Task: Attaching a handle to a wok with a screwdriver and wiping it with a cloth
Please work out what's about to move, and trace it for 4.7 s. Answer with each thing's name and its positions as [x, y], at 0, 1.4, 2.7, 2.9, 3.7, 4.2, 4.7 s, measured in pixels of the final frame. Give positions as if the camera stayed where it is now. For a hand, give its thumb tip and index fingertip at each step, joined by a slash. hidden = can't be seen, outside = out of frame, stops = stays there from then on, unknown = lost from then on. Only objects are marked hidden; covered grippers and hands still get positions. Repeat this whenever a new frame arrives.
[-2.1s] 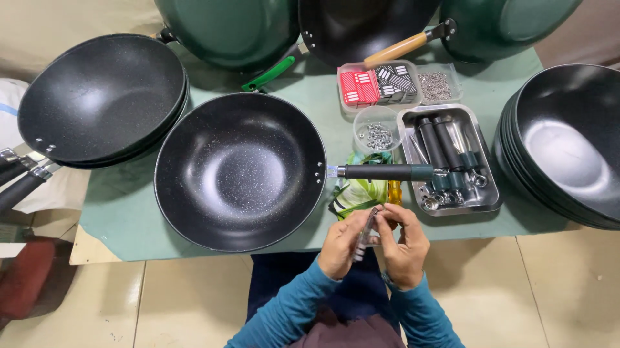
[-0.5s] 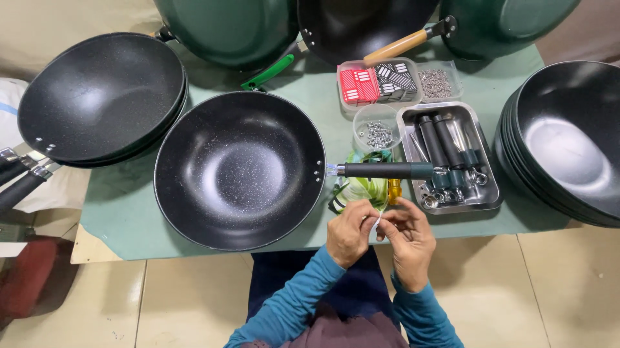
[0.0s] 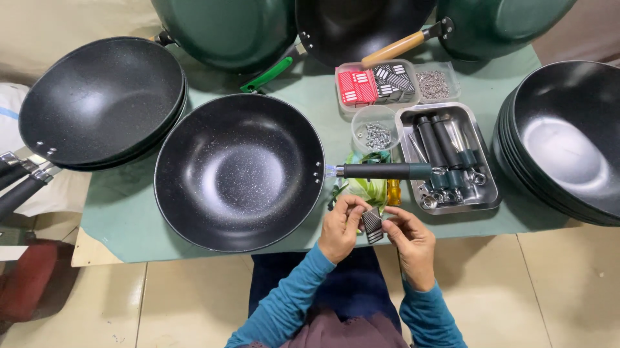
black and white striped hang tag: [373, 226] [424, 212] [425, 193] [425, 193] [428, 192] [422, 189] [422, 190]
left hand: [360, 208]/[364, 207] [415, 211]/[423, 200] [432, 175]/[437, 158] [433, 172]/[434, 151] [433, 152]/[433, 150] [443, 150]/[442, 152] [458, 158]/[456, 157]
right hand: [384, 223]/[385, 210] [434, 207]/[430, 204] [436, 177]/[434, 181] [435, 178]/[433, 179] [433, 180]/[437, 173] [440, 180]/[441, 171] [439, 181]/[446, 169]

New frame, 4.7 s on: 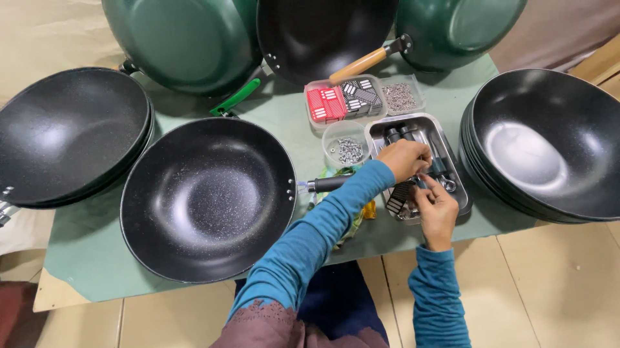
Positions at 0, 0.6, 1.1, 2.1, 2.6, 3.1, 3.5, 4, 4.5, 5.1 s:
black and white striped hang tag: [397, 198] [405, 194] [404, 191] [407, 190] [407, 189] [407, 186] [408, 185] [407, 187] [407, 187] [404, 193]
left hand: [429, 165]/[427, 164] [425, 173]/[423, 173] [411, 164]/[409, 162] [414, 170]/[422, 164] [414, 177]/[420, 164] [415, 176]/[414, 173] [414, 175]/[412, 173] [415, 177]/[414, 173] [412, 178]/[409, 173] [418, 179]/[408, 179]
right hand: [413, 189]/[418, 176] [415, 193]/[418, 184] [420, 190]/[420, 182] [422, 176]/[424, 171] stops

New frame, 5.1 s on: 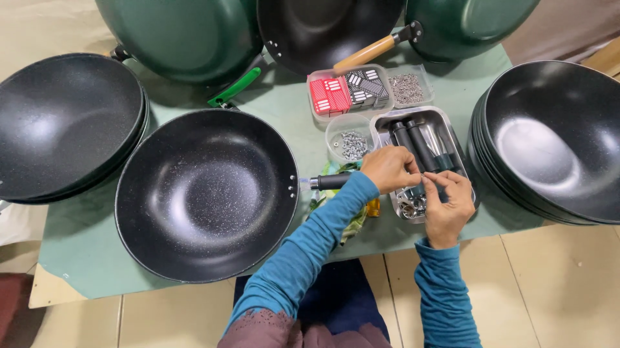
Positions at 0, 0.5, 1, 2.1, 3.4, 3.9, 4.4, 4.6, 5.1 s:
black wok with black and green handle: [207, 195] [207, 195] [207, 195] [207, 195] [206, 196] [205, 195] [220, 193] [220, 194] [213, 201]
green patterned cloth: [352, 222] [352, 222] [352, 222] [352, 222] [357, 275] [337, 230] [330, 226] [322, 234] [205, 259]
left hand: [424, 179]/[412, 178] [425, 180]/[415, 178] [427, 178]/[424, 177] [409, 179]/[414, 177] [299, 215]/[294, 197] [295, 213]/[295, 199] [307, 216]/[309, 206] [308, 216]/[310, 202] [224, 224]/[225, 214]
right hand: [425, 175]/[429, 173] [428, 176]/[428, 177] [433, 177]/[433, 177] [423, 194]/[426, 188] [409, 224]/[409, 208] [371, 179]/[378, 161] [301, 199]/[290, 185] [313, 205]/[303, 193] [317, 185]/[304, 172]

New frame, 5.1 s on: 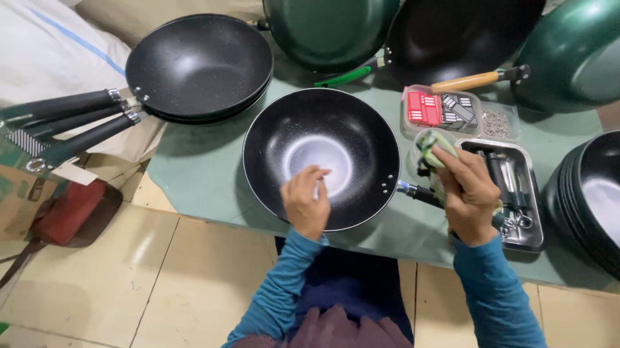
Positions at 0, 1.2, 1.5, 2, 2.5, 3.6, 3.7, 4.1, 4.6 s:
green patterned cloth: [438, 159] [351, 158] [304, 136] [258, 147] [329, 89] [271, 170] [284, 194] [354, 136] [320, 195]
left hand: [323, 182]/[329, 173] [242, 177]/[235, 166] [240, 178]/[236, 168] [242, 179]/[240, 170] [246, 179]/[236, 168] [242, 181]/[241, 171] stops
right hand: [440, 165]/[437, 150] [330, 193]/[323, 169] [276, 165]/[279, 140] [256, 186]/[239, 170] [323, 112]/[306, 94] [248, 188]/[258, 167] [268, 216]/[269, 199] [340, 158]/[329, 144] [315, 226]/[304, 212]

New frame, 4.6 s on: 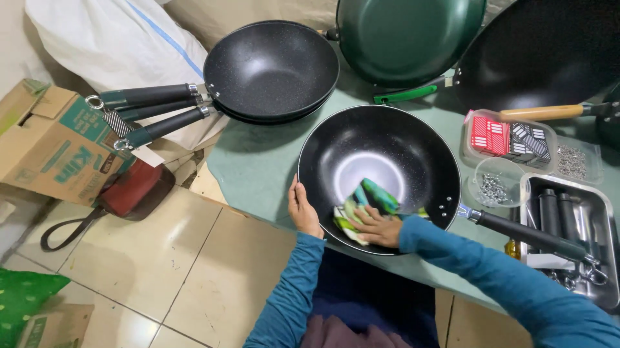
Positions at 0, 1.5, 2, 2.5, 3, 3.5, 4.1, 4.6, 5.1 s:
green patterned cloth: [367, 209] [322, 163] [415, 148] [390, 209] [405, 196] [305, 159] [382, 112] [441, 196] [337, 235]
left hand: [296, 185]/[295, 176] [293, 184]/[294, 175] [295, 182]/[297, 174] [295, 183]/[296, 174] [298, 185]/[297, 173] [290, 186]/[301, 173] [312, 193]/[297, 178] stops
right hand: [359, 239]/[348, 223] [304, 184]/[305, 162] [392, 174]/[391, 157] [372, 236]/[360, 224] [385, 232]/[372, 205] [289, 189]/[288, 179] [374, 112]/[380, 104] [450, 196]/[455, 176] [327, 233]/[330, 226]

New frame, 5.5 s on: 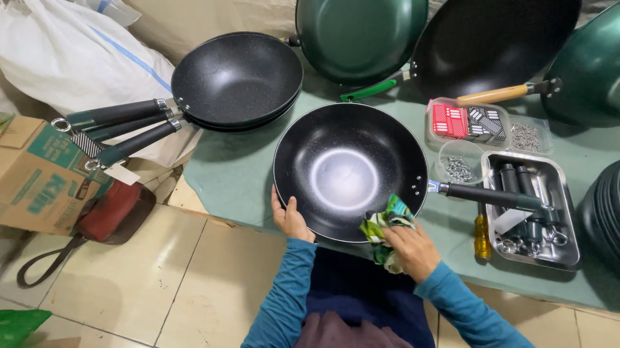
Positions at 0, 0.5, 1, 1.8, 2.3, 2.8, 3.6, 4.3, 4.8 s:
black wok with black and green handle: [350, 173] [351, 175] [356, 169] [385, 161] [380, 161] [387, 177] [386, 182] stops
black and white striped hang tag: [511, 220] [511, 220] [525, 245] [431, 341] [317, 286] [212, 236] [227, 231] [227, 231] [221, 227]
green patterned cloth: [387, 229] [357, 228] [403, 226] [390, 242] [390, 227] [334, 227] [381, 251] [455, 173] [444, 167]
left hand: [291, 196]/[274, 185] [292, 195]/[274, 184] [291, 174]/[279, 163] [327, 181]/[310, 162] [299, 158]/[306, 153] [311, 201]/[311, 193] [299, 206]/[302, 186] [300, 205]/[299, 190] [296, 204]/[294, 191]
right hand: [389, 239]/[384, 230] [364, 247]/[355, 238] [397, 229]/[396, 223] [405, 233]/[395, 221] [404, 227]/[397, 220] [339, 234]/[336, 224] [403, 256]/[388, 247] [452, 172]/[483, 169] [440, 154]/[446, 140]

